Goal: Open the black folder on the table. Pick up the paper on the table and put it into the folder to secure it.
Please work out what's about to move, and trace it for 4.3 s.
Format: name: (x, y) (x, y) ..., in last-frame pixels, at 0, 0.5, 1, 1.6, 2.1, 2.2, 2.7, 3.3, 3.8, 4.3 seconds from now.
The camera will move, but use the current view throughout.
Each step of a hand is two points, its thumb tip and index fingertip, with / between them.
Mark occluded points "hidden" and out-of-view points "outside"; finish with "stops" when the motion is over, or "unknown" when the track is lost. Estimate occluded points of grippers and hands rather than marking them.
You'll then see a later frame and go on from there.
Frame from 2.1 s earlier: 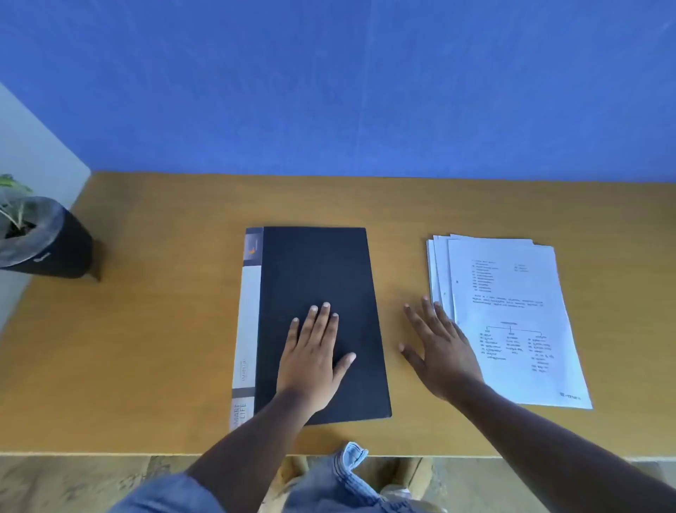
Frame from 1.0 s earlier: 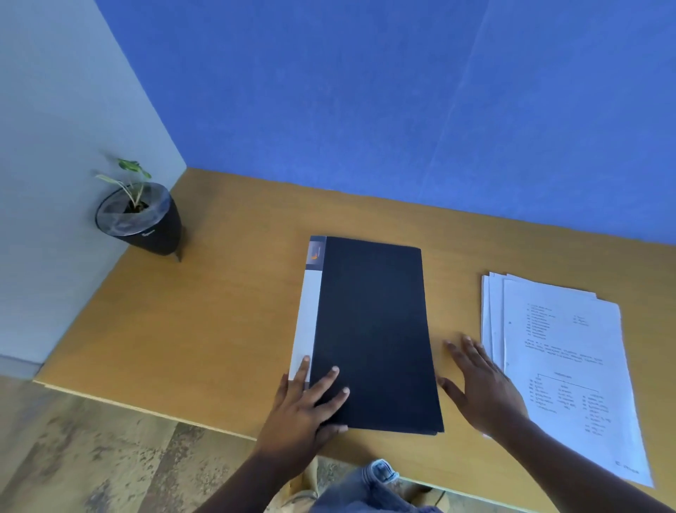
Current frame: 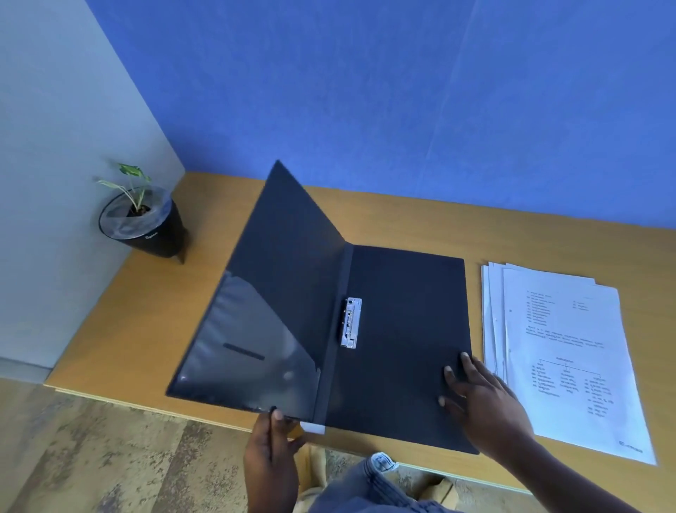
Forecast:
black folder: (343, 333) (328, 337) stops
left hand: (276, 408)/(292, 407) (261, 419)/(283, 434) (333, 345)/(327, 339) (344, 352)/(329, 338) (347, 303)/(353, 302) (344, 289)/(349, 295) (348, 279)/(341, 286) (493, 333)/(461, 318) (524, 354)/(498, 349) (523, 334)/(533, 330)
right hand: (441, 391)/(444, 361) (440, 390)/(441, 361) (441, 389)/(439, 359) (440, 389)/(440, 357) (440, 391)/(440, 358) (440, 391)/(439, 358) (440, 398)/(441, 358) (590, 378)/(621, 363) (574, 390)/(609, 369) (593, 377)/(604, 371)

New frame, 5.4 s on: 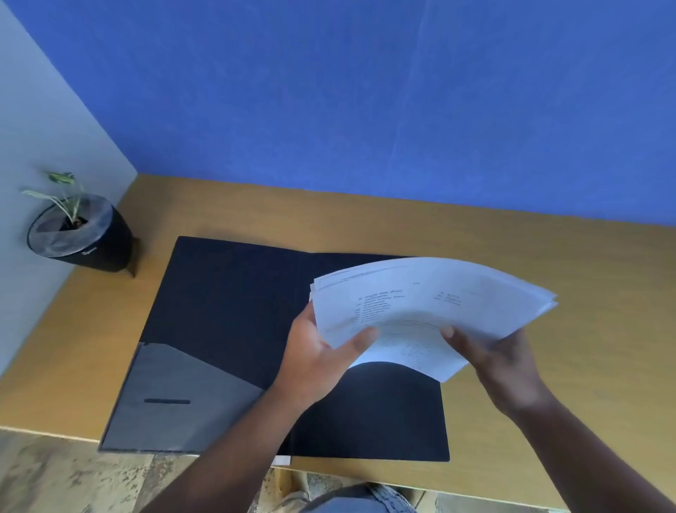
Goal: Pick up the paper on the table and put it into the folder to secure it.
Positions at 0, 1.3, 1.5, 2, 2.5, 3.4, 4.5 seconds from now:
stack of printed white papers: (417, 315) (405, 322) (403, 315) (412, 351) (380, 346) (369, 347) (370, 343)
left hand: (374, 326)/(358, 296) (370, 320)/(366, 305) (365, 313)/(368, 297) (346, 373)/(353, 375) (325, 378)/(320, 374) (311, 373)/(300, 369) (416, 441)/(422, 398)
right hand: (446, 322)/(451, 290) (425, 357)/(431, 323) (452, 349)/(439, 338) (469, 353)/(457, 340) (432, 344)/(419, 338) (428, 343)/(426, 333) (426, 288)/(426, 279)

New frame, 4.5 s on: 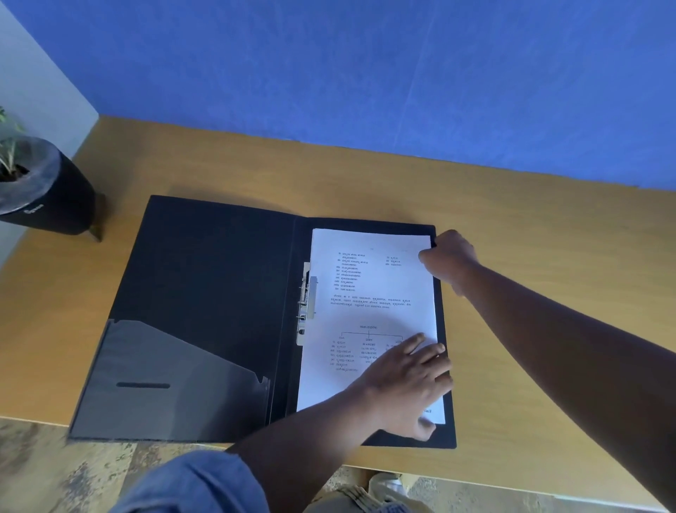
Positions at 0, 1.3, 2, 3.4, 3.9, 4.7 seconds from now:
left hand: (421, 426)/(428, 380) (354, 420)/(355, 364) (427, 418)/(434, 384) (300, 282)/(305, 282) (297, 309)/(297, 321) (299, 341)/(279, 333)
right hand: (438, 260)/(437, 251) (437, 270)/(433, 273) (435, 261)/(414, 225) (439, 359)/(432, 334) stops

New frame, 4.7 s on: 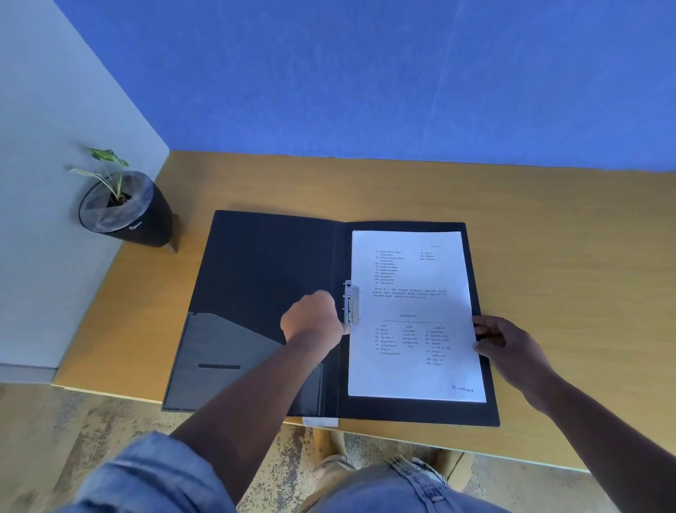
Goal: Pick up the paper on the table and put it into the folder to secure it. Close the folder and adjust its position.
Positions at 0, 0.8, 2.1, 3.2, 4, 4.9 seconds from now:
black folder: (334, 317) (334, 317) (364, 321) (417, 323) (411, 323) (425, 322)
left hand: (346, 329)/(329, 323) (332, 324)/(319, 329) (298, 278)/(304, 256) (353, 316)/(336, 304) (357, 336)/(340, 327) (382, 312)/(375, 313)
right hand: (476, 345)/(469, 321) (474, 345)/(470, 322) (475, 332)/(470, 324) (495, 359)/(493, 340) (476, 371)/(483, 338) (494, 335)/(495, 332)

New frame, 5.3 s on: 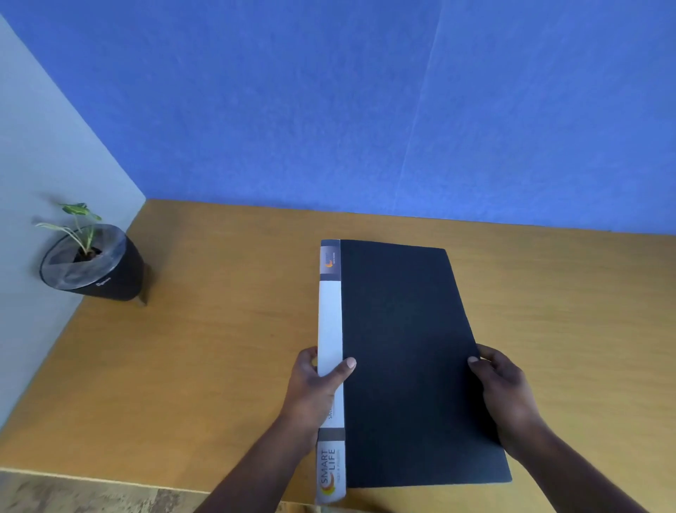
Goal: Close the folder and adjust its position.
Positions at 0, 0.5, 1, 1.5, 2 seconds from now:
black folder: (401, 362) (331, 309) (302, 288) (296, 289) (291, 285)
left hand: (353, 354)/(333, 347) (290, 313)/(277, 310) (265, 295)/(255, 295) (285, 332)/(262, 306) (283, 322)/(256, 296)
right hand: (471, 359)/(461, 349) (398, 306)/(390, 296) (362, 289)/(350, 283) (346, 333)/(356, 297) (343, 327)/(353, 290)

